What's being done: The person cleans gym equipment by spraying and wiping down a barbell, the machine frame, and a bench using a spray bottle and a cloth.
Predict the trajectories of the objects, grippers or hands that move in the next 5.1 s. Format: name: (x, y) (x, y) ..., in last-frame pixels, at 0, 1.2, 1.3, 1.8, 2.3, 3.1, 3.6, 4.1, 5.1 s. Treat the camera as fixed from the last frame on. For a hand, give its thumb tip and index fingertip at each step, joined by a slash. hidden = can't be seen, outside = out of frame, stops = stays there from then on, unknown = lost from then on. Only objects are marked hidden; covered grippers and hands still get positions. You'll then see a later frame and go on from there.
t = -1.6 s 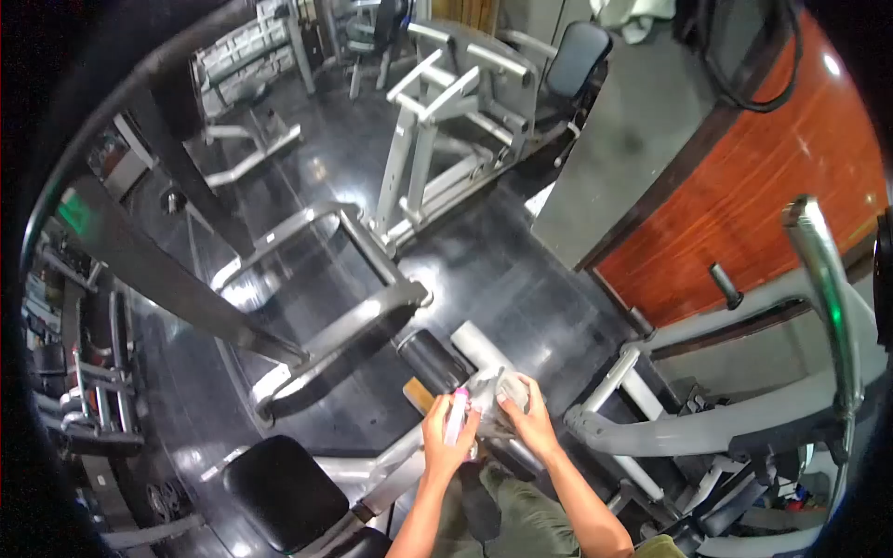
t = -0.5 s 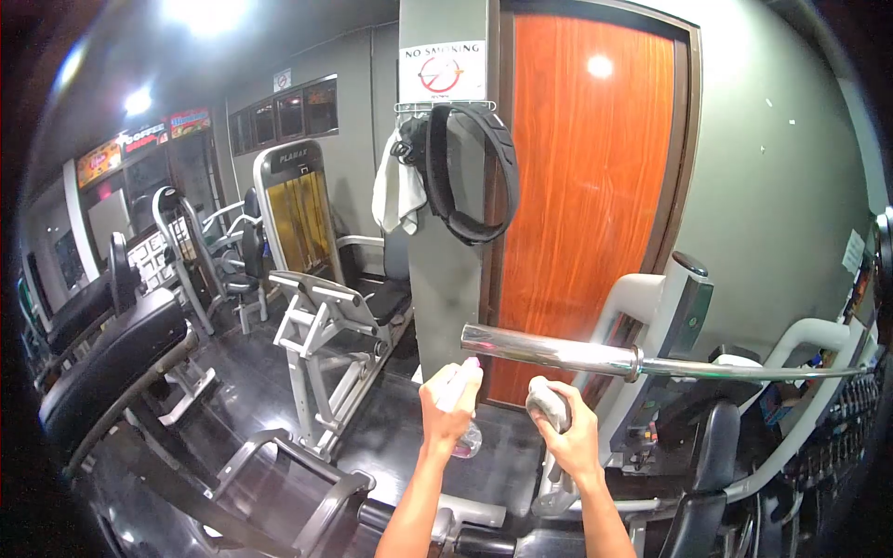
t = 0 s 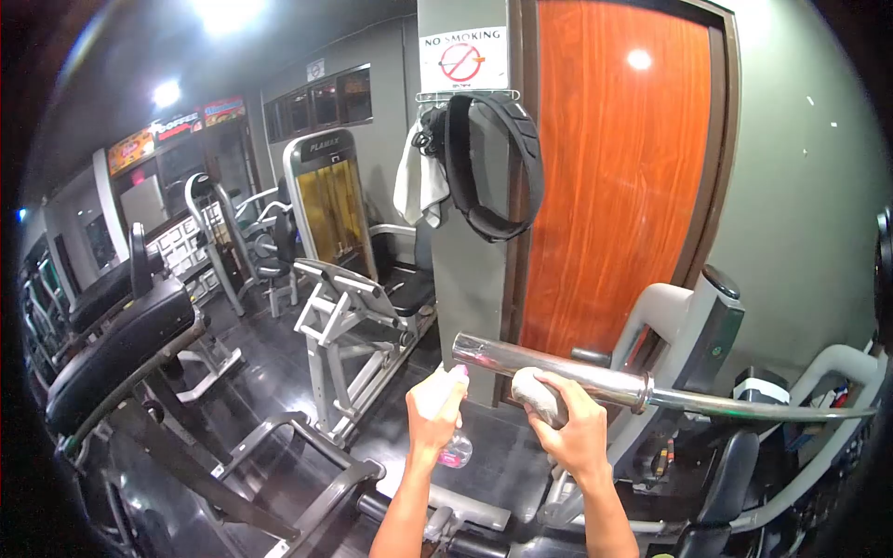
clear spray bottle with pink nozzle: (453, 424) (421, 381) (426, 380) (433, 361) (432, 355) (432, 358) (438, 358) (440, 365) (436, 355)
grey cleaning cloth: (536, 396) (498, 352) (478, 339) (515, 345) (528, 361) (525, 362) (540, 399) (505, 398) (553, 364)
left hand: (462, 377)/(468, 388) (448, 347)/(443, 341) (456, 348)/(450, 345) (463, 352)/(453, 340) (461, 361)/(460, 333) (461, 360)/(461, 329) (468, 356)/(465, 324) (466, 350)/(459, 346) (464, 356)/(464, 331)
right hand: (531, 413)/(542, 373) (492, 363)/(497, 341) (474, 348)/(481, 329) (505, 354)/(523, 337) (523, 370)/(534, 351) (516, 366)/(531, 348) (539, 401)/(559, 379) (509, 405)/(514, 373) (541, 360)/(560, 355)

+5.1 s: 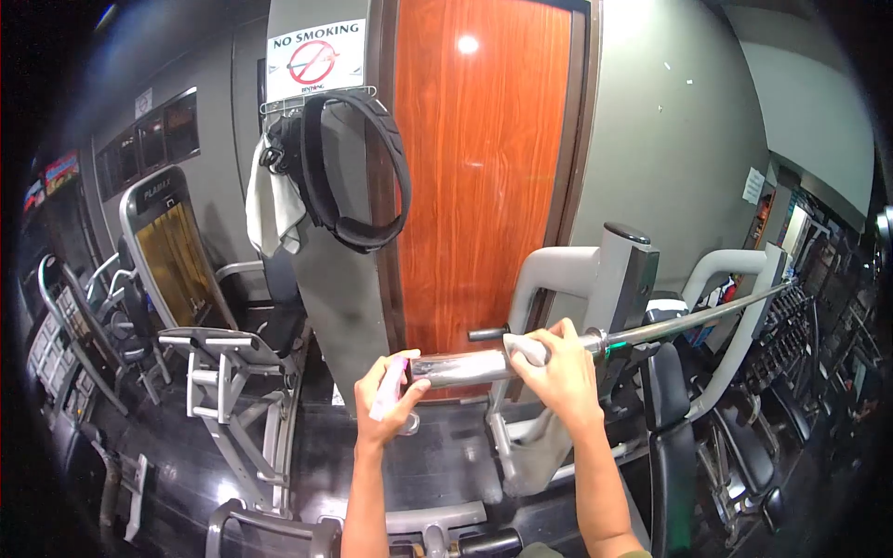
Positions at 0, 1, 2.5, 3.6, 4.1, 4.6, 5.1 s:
clear spray bottle with pink nozzle: (396, 395) (396, 396) (508, 408) (509, 409) (510, 414) (512, 417) (525, 407)
grey cleaning cloth: (526, 353) (527, 380) (568, 380) (584, 369) (565, 345) (576, 344) (573, 355)
left hand: (427, 383)/(413, 357) (434, 388)/(418, 358) (534, 369)/(522, 354) (530, 384)/(518, 368) (530, 401)/(518, 384) (532, 404)/(518, 388) (551, 374)/(544, 354)
right hand: (516, 354)/(526, 343) (519, 363)/(524, 344) (558, 386)/(574, 360) (571, 369)/(585, 350) (558, 348)/(561, 335) (570, 348)/(575, 334) (564, 362)/(574, 341)

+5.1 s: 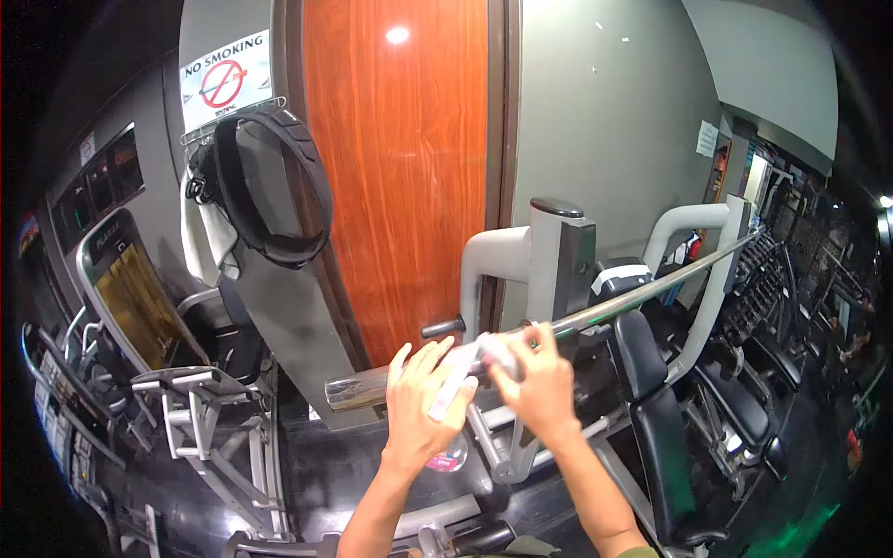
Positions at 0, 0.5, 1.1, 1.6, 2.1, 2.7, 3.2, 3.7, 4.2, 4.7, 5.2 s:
clear spray bottle with pink nozzle: (448, 423) (450, 430) (450, 434) (447, 437) (481, 431) (549, 398) (554, 398) (543, 389) stops
grey cleaning cloth: (500, 357) (490, 388) (482, 416) (501, 416) (634, 358) (627, 294) (563, 321) (569, 319) (629, 348) (566, 316) (602, 308)
left hand: (471, 385)/(463, 362) (475, 400)/(467, 377) (478, 404)/(467, 380) (473, 409)/(466, 385) (508, 391)/(501, 386) (559, 333)/(551, 360) (540, 331)/(543, 348) (516, 327)/(528, 335) stops
right hand: (491, 366)/(499, 342) (480, 395)/(497, 371) (492, 388)/(486, 385) (509, 391)/(500, 383) (625, 357)/(628, 336) (619, 305)/(612, 284) (565, 328)/(554, 315) (577, 325)/(566, 311) (566, 343)/(562, 340) (567, 323)/(553, 311) (600, 313)/(591, 303)

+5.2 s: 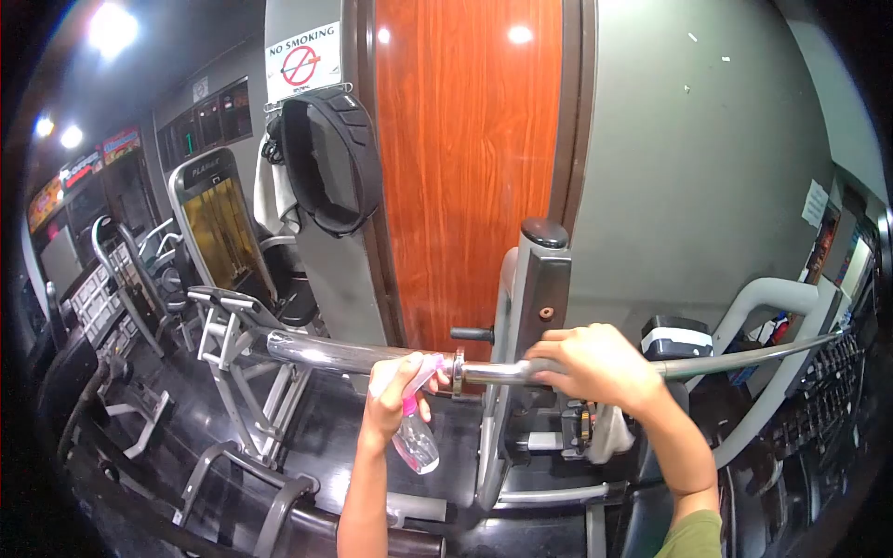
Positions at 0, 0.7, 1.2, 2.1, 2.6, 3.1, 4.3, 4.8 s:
clear spray bottle with pink nozzle: (413, 424) (436, 432) (484, 438) (496, 406) (508, 383) (484, 399) stops
grey cleaning cloth: (547, 371) (545, 380) (576, 369) (629, 354) (622, 317) (561, 311) (583, 320) (604, 321)
left hand: (412, 352)/(442, 370) (435, 362)/(456, 372) (515, 376)/(519, 386) (493, 313)/(515, 342) (525, 275)/(536, 305) (489, 313)/(516, 326) (464, 322)/(504, 326) (470, 320)/(504, 317)
right hand: (539, 376)/(537, 360) (544, 388)/(531, 370) (567, 376)/(565, 359) (618, 363)/(616, 337) (603, 324)/(617, 288) (557, 319)/(548, 297) (569, 313)/(559, 293) (594, 320)/(591, 295)

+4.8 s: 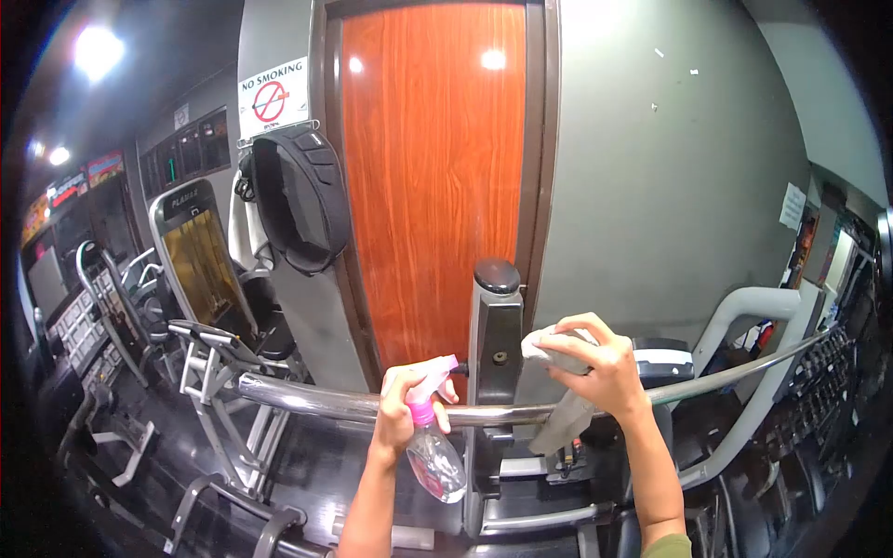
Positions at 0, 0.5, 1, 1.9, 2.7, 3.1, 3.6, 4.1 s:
clear spray bottle with pink nozzle: (433, 445) (400, 434) (358, 347) (345, 346) (357, 349) (355, 345) (350, 343) (353, 355)
grey cleaning cloth: (555, 365) (542, 354) (516, 336) hidden (486, 378) (482, 337) (457, 302) (490, 411)
left hand: (420, 370)/(456, 364) (412, 361)/(437, 342) (411, 277)/(421, 306) (399, 273)/(401, 308) (400, 267)/(408, 297) (394, 260)/(405, 290) (389, 260)/(396, 291) (398, 275)/(390, 308)
right hand: (546, 364)/(540, 342) (529, 362)/(514, 331) (503, 343)/(492, 309) (464, 376)/(469, 372) (461, 310)/(467, 307) (472, 283)/(473, 271) (465, 329)/(468, 324) (458, 371)/(462, 370)

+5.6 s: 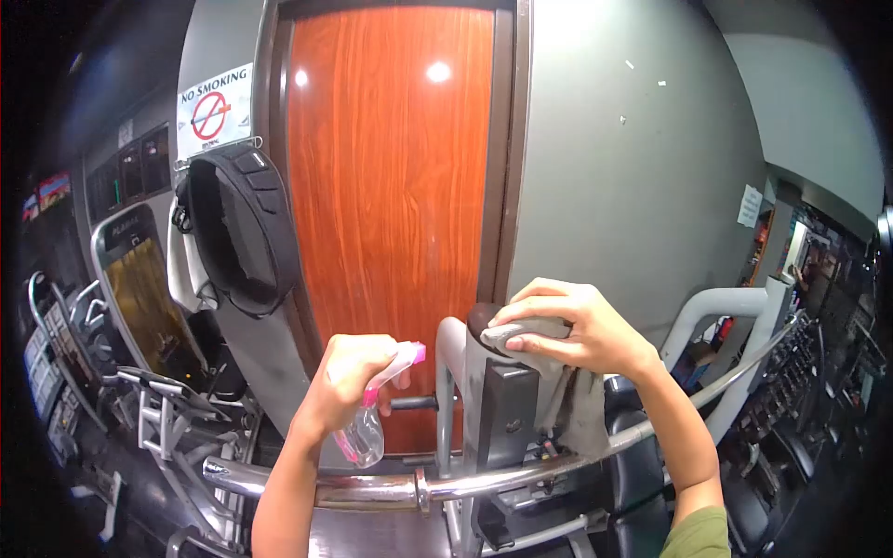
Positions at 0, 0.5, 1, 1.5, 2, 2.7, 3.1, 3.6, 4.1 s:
clear spray bottle with pink nozzle: (363, 418) (419, 395) (435, 382) (432, 388) (425, 414) (509, 500) (590, 472) (609, 473) (592, 488)
grey cleaning cloth: (537, 342) (523, 316) (521, 305) (522, 301) (555, 324) (580, 363) (583, 391) (612, 344) (606, 306)
left hand: (391, 350)/(412, 369) (426, 316)/(447, 340) (438, 296)/(456, 329) (430, 308)/(451, 340) (437, 323)/(460, 347) (572, 378)/(543, 398) (589, 367)/(573, 411) (596, 371)/(581, 410) (571, 400)/(562, 418)
right hand: (511, 344)/(498, 322) (513, 330)/(494, 316) (516, 319)/(494, 305) (515, 313)/(494, 298) (538, 323)/(528, 306) (590, 338)/(570, 315) (593, 371)/(578, 352) (619, 323)/(604, 298) (595, 286)/(590, 249)

